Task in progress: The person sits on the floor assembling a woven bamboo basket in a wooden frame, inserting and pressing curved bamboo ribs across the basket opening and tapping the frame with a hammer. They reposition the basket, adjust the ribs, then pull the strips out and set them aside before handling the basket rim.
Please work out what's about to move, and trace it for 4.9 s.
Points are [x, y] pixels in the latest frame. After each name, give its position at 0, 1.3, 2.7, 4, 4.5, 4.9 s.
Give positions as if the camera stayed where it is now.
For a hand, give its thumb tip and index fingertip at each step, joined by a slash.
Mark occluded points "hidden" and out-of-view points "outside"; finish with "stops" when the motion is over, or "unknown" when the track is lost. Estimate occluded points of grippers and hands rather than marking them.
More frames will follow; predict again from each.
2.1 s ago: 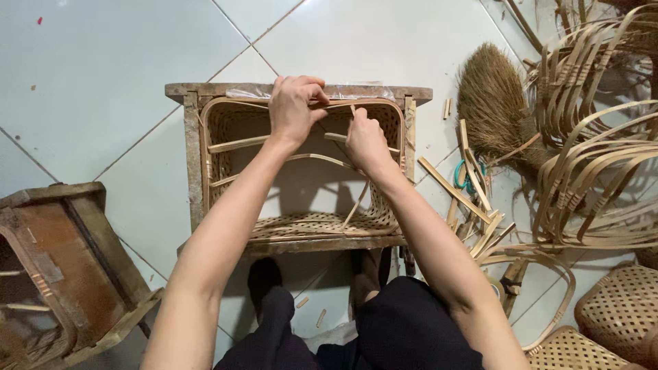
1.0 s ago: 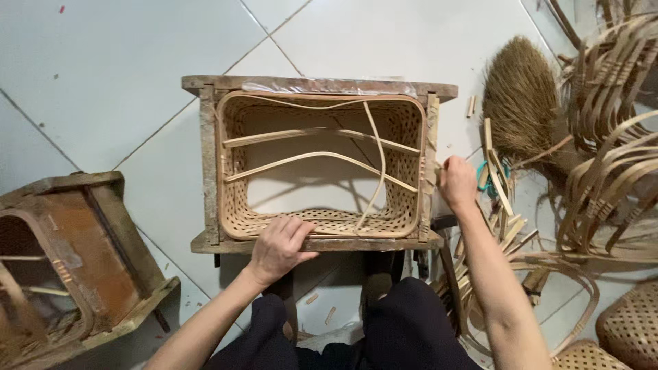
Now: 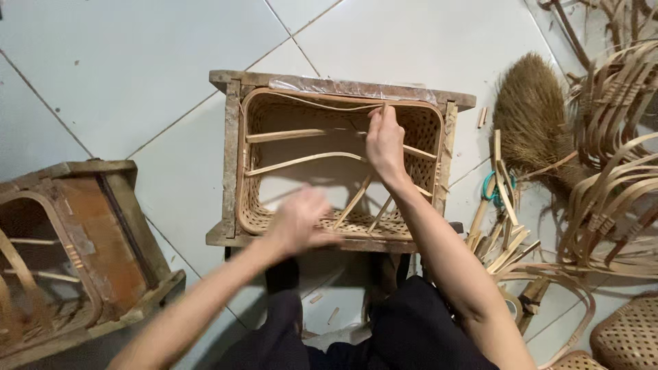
woven basket in wooden frame: [339, 164] [341, 164] [344, 160] [350, 174] stops
curved bamboo rib: [367, 182] [365, 180] [364, 171] [355, 160] stops
curved bamboo rib: hidden hidden hidden [477, 151] [410, 156] [351, 190]
left hand: [342, 226]/[328, 202] [349, 99]/[347, 93] [302, 103]/[306, 90] [320, 264]/[314, 240] [324, 263]/[316, 241] [328, 265]/[314, 244]
right hand: [378, 114]/[375, 115] [356, 121]/[362, 117] [331, 106]/[322, 79] [475, 142]/[486, 144] [440, 79]/[426, 80] [354, 117]/[348, 123]

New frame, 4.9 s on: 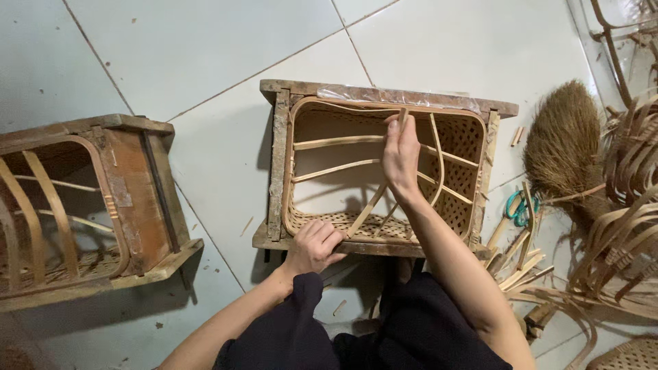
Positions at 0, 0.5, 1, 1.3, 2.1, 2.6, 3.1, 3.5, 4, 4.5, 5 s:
woven basket in wooden frame: [382, 173] [378, 175] [378, 176] [372, 182] [380, 177] [384, 173] [386, 174] [382, 177] [367, 185] [375, 181] [383, 169]
claw hammer: hidden hidden hidden hidden hidden hidden hidden hidden hidden [471, 274] [428, 135]
curved bamboo rib: [380, 190] [378, 193] [374, 192] [364, 206] [382, 172] stops
curved bamboo rib: hidden hidden hidden hidden [591, 102] [353, 187] [360, 187] [355, 191] [359, 173] stops
left hand: [347, 259]/[338, 237] [360, 113]/[362, 102] [358, 110]/[357, 104] [353, 118]/[354, 112] [345, 112]/[347, 104] [347, 110]/[348, 103] [345, 108]/[348, 102] [344, 112]/[346, 104] [318, 119]/[327, 115] [288, 140]/[287, 117] [290, 200]/[270, 164]
right hand: [396, 120]/[388, 124] [377, 129]/[383, 130] [368, 131]/[375, 130] [372, 147]/[374, 133] [573, 103]/[572, 93] [367, 114]/[365, 113] [358, 135]/[363, 127] [354, 139]/[358, 127] [407, 174]/[410, 148] [459, 267]/[474, 258] [432, 190]/[442, 159]

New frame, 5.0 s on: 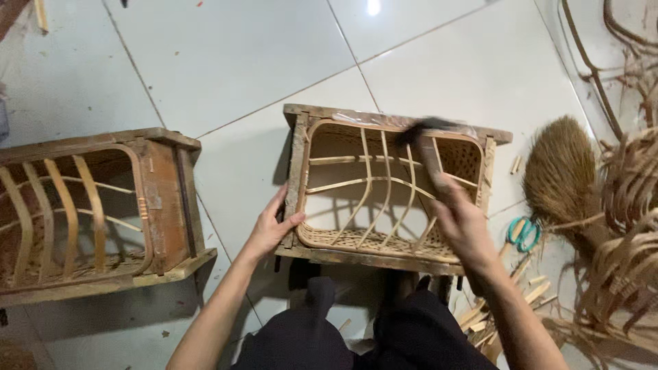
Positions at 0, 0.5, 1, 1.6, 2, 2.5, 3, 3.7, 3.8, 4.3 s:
woven basket in wooden frame: [391, 190] [393, 189] [392, 189] [388, 190] [386, 194] [381, 199] [378, 198] [378, 196] [378, 197] [389, 190]
claw hammer: [432, 159] [349, 142] [396, 147] [416, 148] [473, 162] [518, 181] [514, 220] [506, 302] [486, 300] [402, 285]
left hand: [303, 215]/[286, 183] [304, 213]/[288, 183] [305, 216]/[287, 184] [302, 217]/[286, 185] [299, 230]/[282, 199] [295, 244]/[280, 213] [296, 244]/[279, 211] [295, 243]/[279, 212] [295, 243]/[280, 212] [296, 233]/[282, 210]
right hand: [436, 209]/[444, 181] [366, 169]/[362, 135] [411, 177]/[413, 145] [424, 182]/[429, 149] [475, 195]/[487, 164] [509, 211]/[529, 185] [508, 248]/[523, 222] [496, 322]/[514, 302] [484, 333]/[497, 311] [437, 325]/[427, 283]

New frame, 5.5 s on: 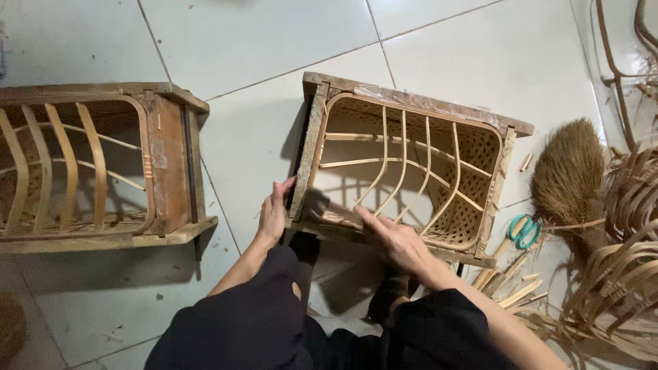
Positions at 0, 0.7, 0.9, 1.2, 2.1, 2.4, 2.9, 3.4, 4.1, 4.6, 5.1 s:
woven basket in wooden frame: [405, 173] [403, 173] [400, 173] [396, 176] [411, 160] [412, 160] [391, 177] [403, 177] [382, 121] outside outside
claw hammer: [341, 214] [446, 124] [482, 139] [526, 169] [520, 173] [516, 196] [490, 289] [495, 281] [517, 259] [486, 225] [454, 234]
left hand: [280, 183]/[294, 178] [309, 197]/[292, 177] [308, 198]/[292, 179] [305, 200]/[291, 181] [314, 180]/[298, 163] [319, 188]/[299, 159] [307, 210]/[287, 181] [434, 241]/[450, 239] [456, 217]/[483, 215] [372, 107]/[377, 84] [338, 102]/[333, 77]
right hand: [379, 229]/[361, 203] [450, 160]/[457, 129] [486, 175]/[499, 146] [515, 201]/[536, 178] [507, 199]/[526, 185] [506, 227]/[521, 212] [481, 320]/[498, 304] [474, 292]/[477, 283] [456, 233]/[454, 226] [439, 211]/[437, 206] [443, 227]/[438, 223]

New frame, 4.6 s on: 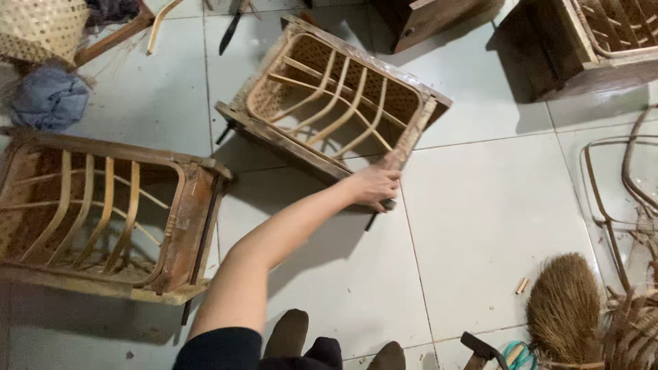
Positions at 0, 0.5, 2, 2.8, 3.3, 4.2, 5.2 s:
woven basket in wooden frame: [334, 108] [307, 94] [304, 94] [306, 95] [306, 98] [314, 122] [314, 122]
woven basket in wooden frame: [586, 41] [586, 41] [586, 41] outside outside [563, 256] outside
claw hammer: [479, 355] [445, 358] [494, 238] [606, 86] [598, 112] [497, 359] outside
left hand: [378, 214]/[384, 196] [348, 207]/[347, 186] [375, 143]/[392, 109] [372, 150]/[389, 116] [370, 150]/[388, 117] [405, 254]/[412, 238] [428, 217]/[454, 223]
right hand: [432, 327]/[430, 321] [434, 346]/[430, 340] [500, 269]/[483, 266] [584, 99]/[577, 111] [569, 135]/[563, 146] outside outside

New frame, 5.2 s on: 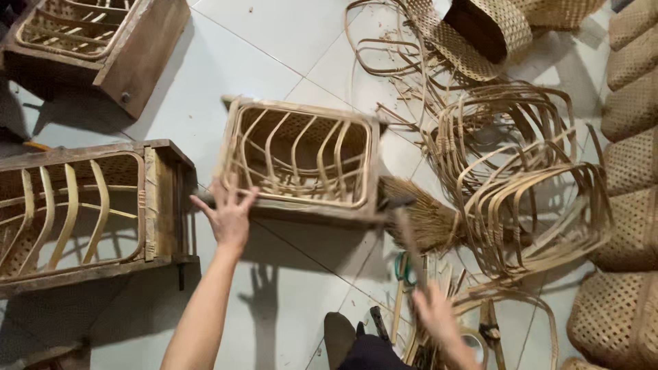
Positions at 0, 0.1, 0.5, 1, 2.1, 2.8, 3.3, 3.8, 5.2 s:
woven basket in wooden frame: [300, 159] [300, 170] [303, 173] [290, 228] [291, 291] [287, 300] [293, 288] hidden [290, 280]
claw hammer: [410, 247] [387, 276] [407, 277] [411, 275] hidden [408, 239] stops
bunch of bamboo strips: [298, 154] [298, 154] [298, 154] [298, 154] [298, 154] [307, 292] [304, 296] [301, 283] [323, 223]
left hand: [245, 201]/[264, 189] [261, 203]/[272, 190] [319, 242]/[331, 216] [269, 300]/[280, 277] [311, 327]/[312, 300] [323, 362]/[314, 337] [329, 359]/[327, 336] unknown
right hand: [418, 291]/[422, 287] [401, 326]/[407, 316] [401, 317]/[406, 313] [399, 304]/[406, 296] outside [239, 353]/[262, 332] [249, 353]/[260, 337] [243, 321]/[252, 313] [246, 255]/[249, 242]

